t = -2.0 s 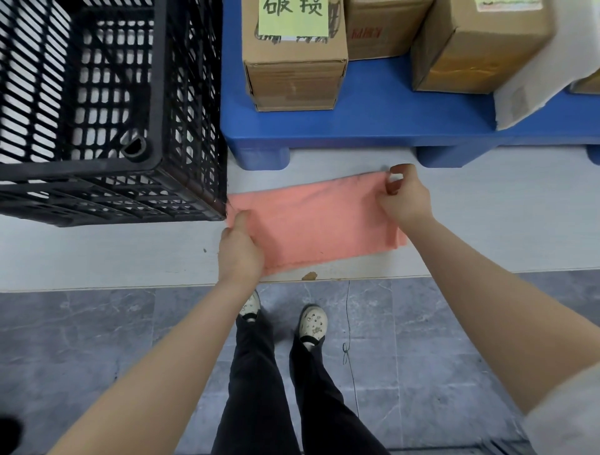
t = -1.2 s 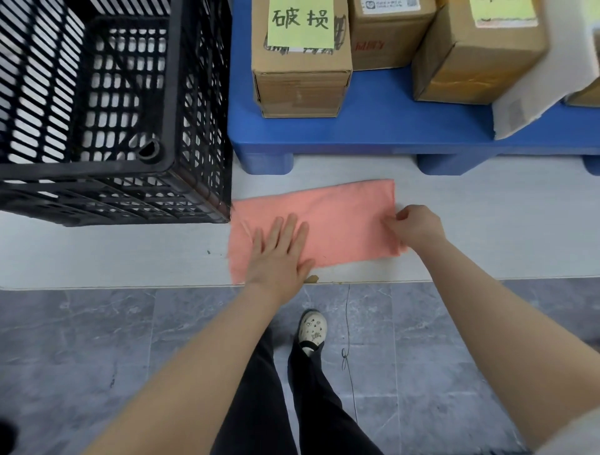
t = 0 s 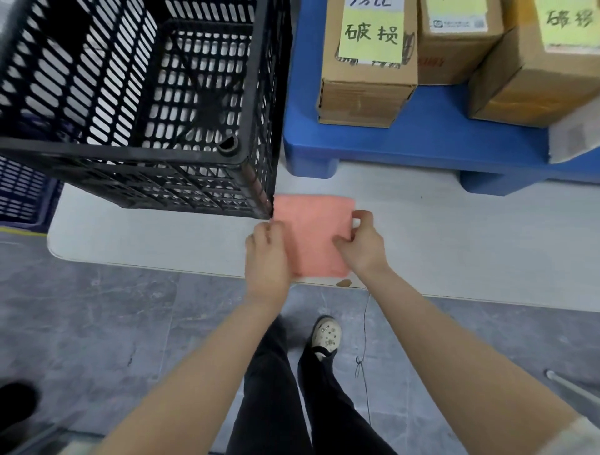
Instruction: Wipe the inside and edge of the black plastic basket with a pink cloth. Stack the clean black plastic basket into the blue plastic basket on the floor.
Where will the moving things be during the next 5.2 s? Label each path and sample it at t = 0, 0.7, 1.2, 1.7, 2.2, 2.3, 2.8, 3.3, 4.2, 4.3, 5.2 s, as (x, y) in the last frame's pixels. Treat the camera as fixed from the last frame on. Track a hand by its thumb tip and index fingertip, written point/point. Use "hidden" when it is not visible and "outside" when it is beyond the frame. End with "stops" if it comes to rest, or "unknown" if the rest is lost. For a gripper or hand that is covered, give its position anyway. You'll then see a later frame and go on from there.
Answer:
pink cloth: (312, 235) (327, 233) (327, 233) (327, 233) (327, 233) (327, 233) hidden hidden hidden hidden hidden
black plastic basket: (169, 89) (169, 89) (188, 87) (205, 89) (172, 100) (147, 102) outside outside outside outside (2, 158)
left hand: (276, 253)/(280, 229) (285, 260)/(300, 210) (4, 28)/outside (34, 83)/(61, 43) outside/(8, 78) outside outside outside outside outside outside
right hand: (339, 236)/(352, 216) (342, 227)/(343, 203) outside (251, 85)/(249, 20) (208, 76)/(198, 8) (167, 67)/(144, 3) outside outside outside outside outside

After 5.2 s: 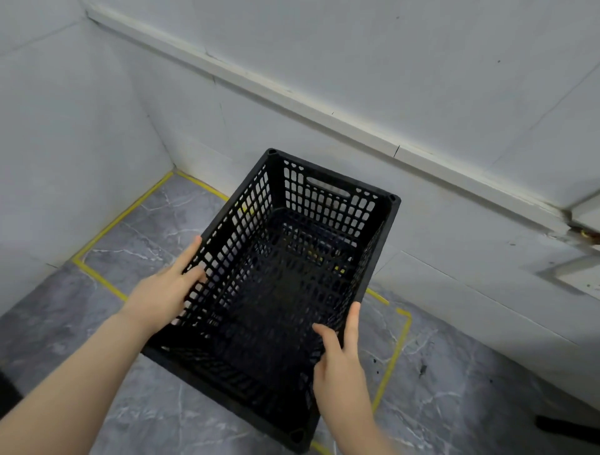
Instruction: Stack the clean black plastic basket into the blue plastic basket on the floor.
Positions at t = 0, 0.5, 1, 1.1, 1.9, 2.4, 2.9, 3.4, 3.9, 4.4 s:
left hand: (171, 293)/(198, 280) (157, 295)/(183, 268) (186, 344)/(176, 314) (190, 338)/(178, 317) (173, 289)/(178, 260) (164, 300)/(169, 269) (167, 282)/(172, 253) (159, 305)/(174, 279) (163, 302)/(170, 273) (162, 304)/(168, 266)
right hand: (323, 360)/(309, 325) (315, 370)/(308, 325) (321, 369)/(319, 345) (323, 362)/(322, 345) (336, 327)/(363, 290) (325, 345)/(343, 305) (335, 324)/(351, 284) (331, 346)/(346, 304) (328, 336)/(345, 295) (327, 332)/(343, 291)

